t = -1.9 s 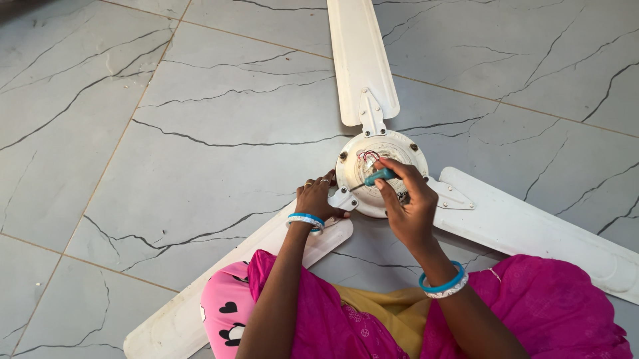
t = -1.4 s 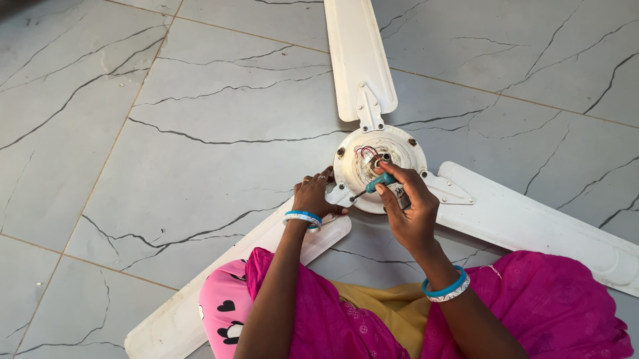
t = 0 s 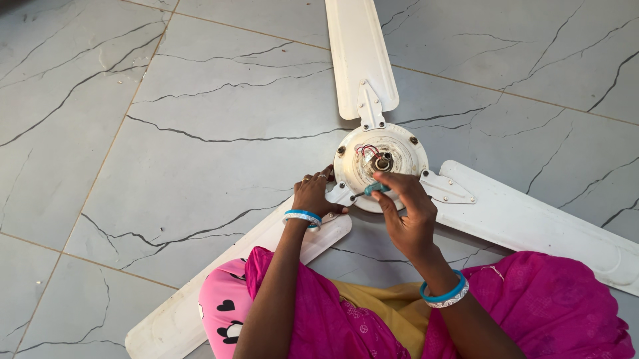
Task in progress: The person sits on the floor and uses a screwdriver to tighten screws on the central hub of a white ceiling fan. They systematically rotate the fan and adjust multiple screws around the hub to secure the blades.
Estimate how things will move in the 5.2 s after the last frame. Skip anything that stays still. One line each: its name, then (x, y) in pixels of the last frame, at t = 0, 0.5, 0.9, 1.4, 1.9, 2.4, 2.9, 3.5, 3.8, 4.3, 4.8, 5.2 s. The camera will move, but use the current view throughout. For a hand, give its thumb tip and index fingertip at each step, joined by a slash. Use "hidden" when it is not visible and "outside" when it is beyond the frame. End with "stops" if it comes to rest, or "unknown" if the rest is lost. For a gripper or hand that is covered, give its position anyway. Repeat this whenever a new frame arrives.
teal-handled screwdriver: (370, 189) (374, 189) (370, 192) (406, 182) (422, 197) (420, 198) (419, 198) (422, 197) (418, 198) (415, 201) (428, 195) (469, 178)
left hand: (346, 216)/(329, 166) (346, 215)/(328, 165) (346, 215)/(328, 166) (348, 214)/(328, 165) (348, 214)/(327, 165) (348, 214)/(328, 165) (348, 213)/(328, 165) (348, 213)/(327, 164) (349, 212)/(327, 164) (348, 212)/(327, 163) (348, 213)/(327, 163) (354, 202)/(328, 166)
right hand: (373, 193)/(379, 176) (377, 192)/(381, 171) (369, 198)/(374, 178) (408, 181)/(417, 160) (426, 197)/(432, 176) (425, 198)/(428, 178) (422, 201)/(423, 182) (414, 199)/(424, 182) (419, 202)/(424, 186) (406, 208)/(416, 186) (424, 196)/(441, 177) (468, 174)/(491, 160)

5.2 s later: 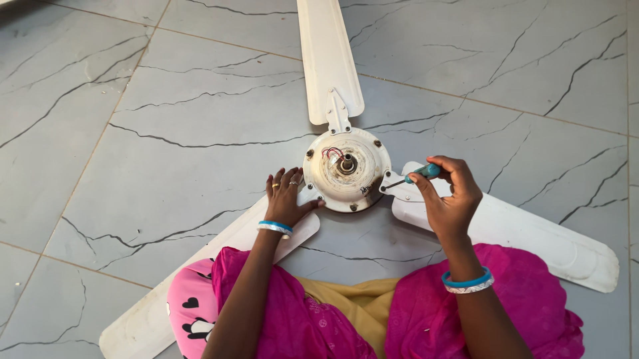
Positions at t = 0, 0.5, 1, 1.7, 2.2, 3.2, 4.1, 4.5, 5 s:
teal-handled screwdriver: (412, 177) (416, 176) (417, 169) (409, 169) (417, 169) (416, 170) (429, 161) stops
left hand: (323, 206)/(299, 171) (366, 159)/(328, 146) (354, 150)/(328, 157) (355, 150)/(322, 148) (353, 149)/(323, 148) (352, 148)/(319, 144) stops
right hand: (411, 174)/(430, 159) (410, 176)/(426, 160) (414, 171)/(425, 155) (407, 171)/(410, 152) (423, 167)/(430, 147) (421, 169)/(428, 150) (439, 158)/(447, 144) (440, 160)/(449, 145) (432, 163)/(443, 148)

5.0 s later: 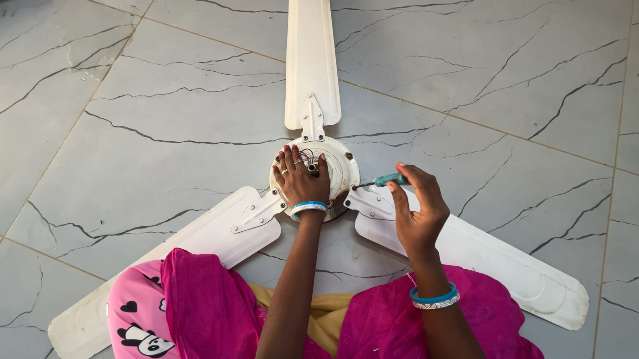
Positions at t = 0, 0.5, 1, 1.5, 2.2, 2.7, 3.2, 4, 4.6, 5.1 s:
teal-handled screwdriver: (381, 182) (374, 184) (376, 184) (376, 185) (376, 183) (377, 182) (377, 186) (372, 134) (367, 136) (364, 139)
right hand: (390, 183)/(401, 167) (379, 187)/(387, 172) (381, 186)/(389, 173) (383, 187)/(393, 174) (380, 185)/(397, 170) (383, 184)/(389, 169) (373, 187)/(392, 175) (373, 128)/(388, 114) (370, 134)/(376, 114) (365, 135)/(371, 121)

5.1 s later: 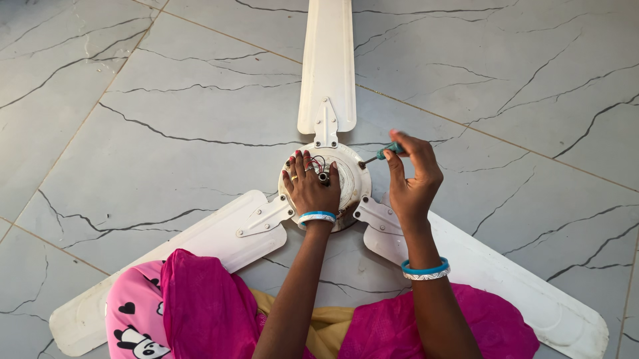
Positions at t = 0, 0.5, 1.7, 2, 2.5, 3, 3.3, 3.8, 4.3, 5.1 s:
teal-handled screwdriver: (383, 154) (385, 152) (386, 152) (385, 151) (386, 152) (353, 126) (344, 121) (344, 119) (344, 116) (330, 117)
left hand: (333, 165)/(304, 155) (334, 166)/(303, 153) (334, 165)/(303, 153) (334, 165)/(304, 154) (333, 165)/(303, 153) (334, 164)/(305, 153) (334, 166)/(315, 167) (333, 164)/(310, 163) (333, 162)/(310, 160) (335, 164)/(307, 156)
right hand: (384, 150)/(392, 135) (390, 149)/(400, 134) (380, 151)/(397, 134) (388, 147)/(400, 128) (393, 148)/(404, 132) (359, 121)/(368, 104) (349, 117)/(358, 100) (351, 115)/(358, 97) (339, 118)/(349, 99) (320, 115)/(326, 99)

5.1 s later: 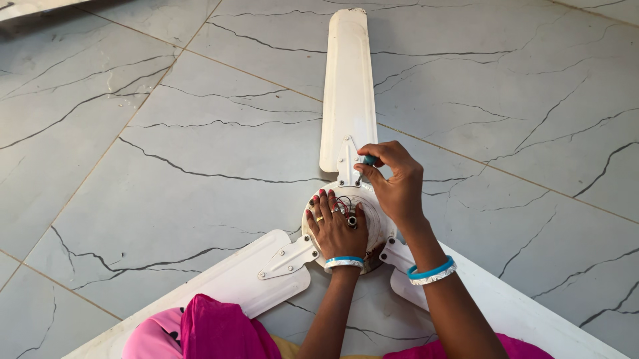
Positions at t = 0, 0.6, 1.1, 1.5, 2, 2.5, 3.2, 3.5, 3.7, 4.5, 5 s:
teal-handled screwdriver: (364, 167) (367, 158) (369, 155) (363, 157) (364, 151) (378, 157) (365, 166) (361, 162) (361, 163) (349, 167) (343, 170)
right hand: (354, 165)/(361, 150) (365, 153)/(360, 139) (364, 150)/(360, 135) (349, 153)/(347, 143) (353, 143)/(358, 129) (374, 145)/(384, 140) (373, 163)/(368, 161) (363, 155)/(363, 154) (362, 155)/(363, 155) (352, 164)/(353, 164) (348, 160)/(344, 164)

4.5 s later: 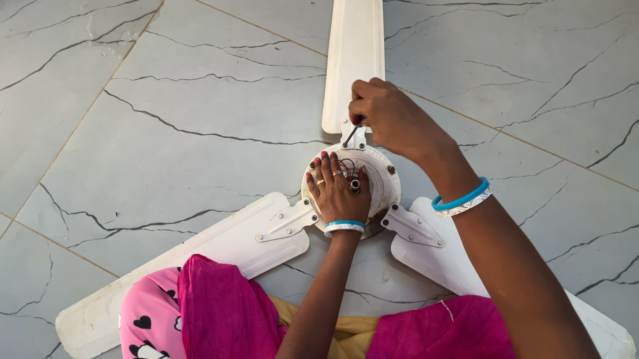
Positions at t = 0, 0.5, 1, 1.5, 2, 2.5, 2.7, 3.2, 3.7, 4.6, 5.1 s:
teal-handled screwdriver: (355, 129) (349, 132) (363, 132) (341, 190) (291, 185) (287, 187) (286, 187) (286, 185) (287, 186) (290, 189) (295, 188)
left hand: (362, 169)/(331, 155) (360, 169)/(330, 157) (360, 172)/(335, 169) (340, 200)/(333, 174) (299, 191)/(304, 175) (295, 194)/(302, 181) (294, 193)/(300, 180) (294, 192)/(301, 179) (296, 194)/(301, 181) (300, 195)/(302, 182) (305, 195)/(306, 190)
right hand: (359, 126)/(360, 125) (354, 121)/(351, 126) (353, 140)/(360, 120) (335, 192)/(337, 173) (395, 231)/(419, 204) (397, 230)/(420, 203) (397, 229)/(420, 202) (397, 229)/(419, 202) (397, 229)/(419, 202) (365, 241)/(392, 201) (416, 216)/(422, 197)

